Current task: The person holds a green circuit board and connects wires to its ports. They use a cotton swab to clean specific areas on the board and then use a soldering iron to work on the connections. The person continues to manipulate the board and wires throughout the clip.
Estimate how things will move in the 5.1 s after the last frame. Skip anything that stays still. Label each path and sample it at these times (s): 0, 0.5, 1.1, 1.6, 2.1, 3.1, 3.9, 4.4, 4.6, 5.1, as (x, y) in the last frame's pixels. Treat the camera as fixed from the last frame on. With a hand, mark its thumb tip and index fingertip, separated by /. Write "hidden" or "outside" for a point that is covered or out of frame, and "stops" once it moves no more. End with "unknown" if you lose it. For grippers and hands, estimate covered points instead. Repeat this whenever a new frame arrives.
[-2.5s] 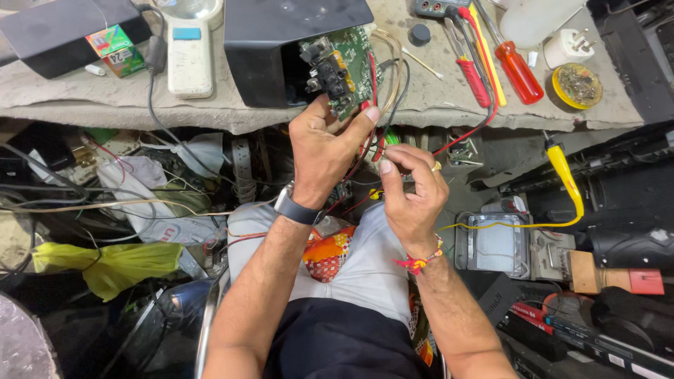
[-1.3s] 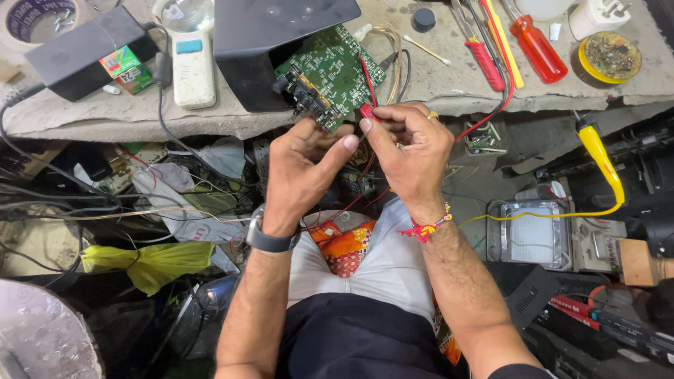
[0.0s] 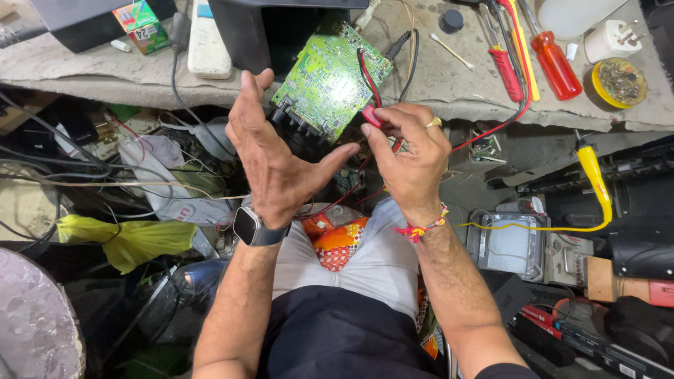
green circuit board: (329, 84) (331, 74) (346, 64) (350, 66) (422, 2) (413, 20) (389, 60) (509, 26) (525, 25) outside
black plastic speaker housing: (276, 26) (276, 26) (276, 26) (276, 26) (276, 26) (276, 26) (276, 26) outside outside outside
red and black USB stick: (372, 115) (376, 106) (394, 89) hidden hidden hidden hidden hidden hidden hidden
left hand: (353, 146)/(245, 81) (363, 123)/(246, 67) (392, 101)/(260, 40) (401, 123)/(277, 27) (336, 52)/(333, 28) (370, 37)/(364, 27) (299, 52)/(287, 16) outside outside outside
right hand: (368, 126)/(380, 110) (372, 119)/(380, 104) (395, 97)/(403, 87) (380, 99)/(389, 74) (413, 39)/(433, 31) (389, 41)/(395, 34) (382, 72)/(400, 52) (491, 45)/(508, 26) (514, 45)/(523, 27) (511, 12)/outside

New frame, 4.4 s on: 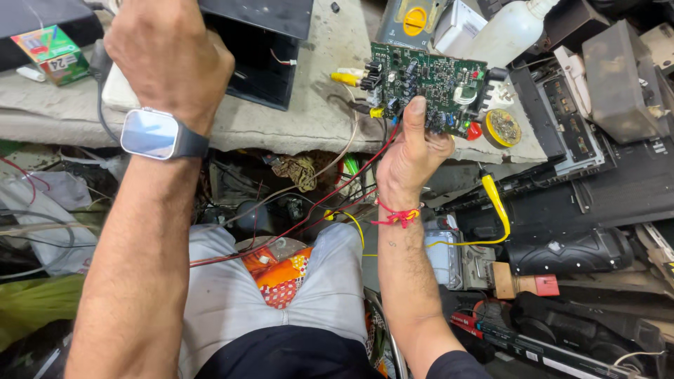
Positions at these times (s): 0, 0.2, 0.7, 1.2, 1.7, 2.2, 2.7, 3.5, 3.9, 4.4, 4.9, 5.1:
green circuit board: (430, 88) (441, 88) (428, 61) (405, 80) (348, 98) (326, 99) (322, 95) (325, 98) stops
black plastic speaker housing: (253, 47) (248, 37) (225, 42) stops
red and black USB stick: hidden hidden hidden (420, 128) (368, 155) (343, 152) (340, 144) (343, 147) (343, 148) (337, 148) stops
left hand: (187, 33)/(188, 11) outside (205, 28)/outside (309, 137)/(313, 131) (330, 174)/(289, 54) (311, 158)/(272, 54) (312, 160)/(275, 51) (316, 156)/(283, 66) (320, 157)/(282, 62) (316, 157)/(281, 66) stops
right hand: (418, 101)/(428, 88) (434, 103)/(439, 89) (431, 79)/(437, 61) (424, 78)/(407, 67) (354, 123)/(345, 111) (340, 163)/(356, 138) (335, 156)/(351, 139) (338, 155)/(351, 139) (336, 154)/(348, 135) (343, 156)/(339, 137) (343, 156)/(343, 145) (341, 159)/(341, 148)

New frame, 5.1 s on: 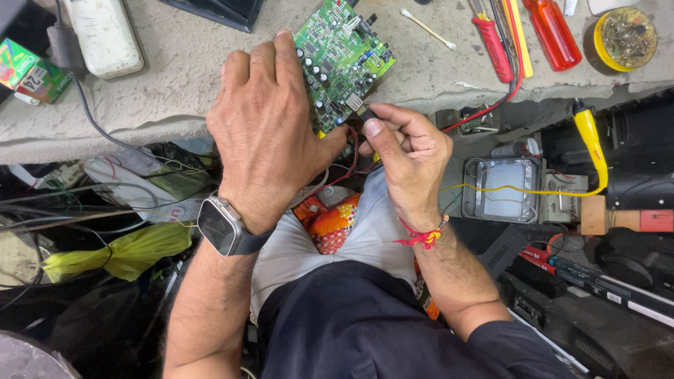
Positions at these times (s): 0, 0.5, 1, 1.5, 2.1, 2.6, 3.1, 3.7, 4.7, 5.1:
red and black USB stick: (366, 115) (368, 109) (371, 114) (371, 115) (370, 114) (369, 115) (370, 113) (371, 114) (370, 114) (379, 103)
right hand: (372, 126)/(373, 110) (371, 117)/(372, 98) (388, 121)/(386, 119) (388, 122)/(380, 127) (387, 123)/(379, 128) (387, 125)/(377, 130) (388, 121)/(378, 128) (391, 121)/(378, 123) (384, 111)/(370, 113) (360, 109)/(361, 114)

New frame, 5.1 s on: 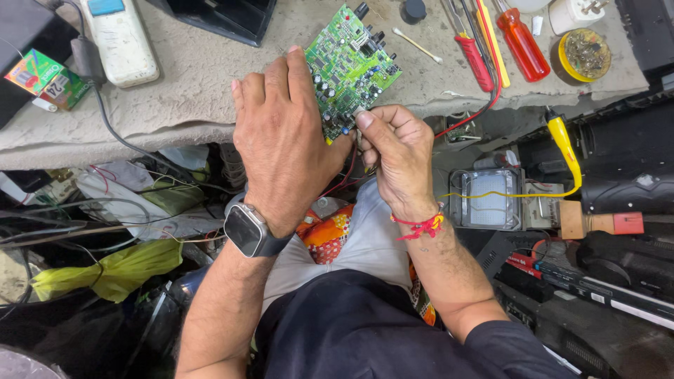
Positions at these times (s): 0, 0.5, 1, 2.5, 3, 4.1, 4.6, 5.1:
green circuit board: (348, 69) (351, 68) (356, 26) (346, 18) stops
red and black USB stick: (382, 111) (395, 96) (410, 79) hidden hidden hidden hidden hidden
left hand: (345, 138)/(290, 46) (352, 143)/(291, 48) (361, 121)/outside (283, 62)/outside (281, 64)/(288, 2) (281, 66)/(288, 5) (284, 68)/(290, 2) (286, 68)/(292, 3)
right hand: (364, 116)/(364, 122) (365, 116)/(368, 120) (383, 73)/(388, 78) (381, 56)/(384, 64) stops

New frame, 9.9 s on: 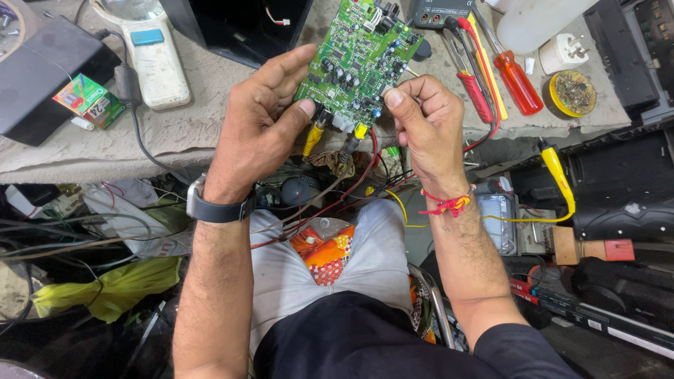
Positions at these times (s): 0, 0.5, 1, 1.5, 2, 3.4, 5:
green circuit board: (359, 60) (361, 59) (357, 61) (359, 60) (359, 60) (356, 62) (402, 60)
black plastic speaker housing: (241, 25) (241, 25) (241, 25) (241, 25) (241, 25) (243, 31) (246, 12)
left hand: (310, 107)/(311, 46) (311, 106)/(314, 46) (309, 108)/(312, 48) (313, 107)/(314, 48) (309, 108)/(305, 44) (213, 27)/outside outside
right hand: (392, 94)/(394, 100) (394, 93)/(396, 100) (392, 95)/(395, 103) (394, 94)/(397, 101) (391, 94)/(393, 98) (391, 89)/(389, 98) (434, 87)/(429, 97)

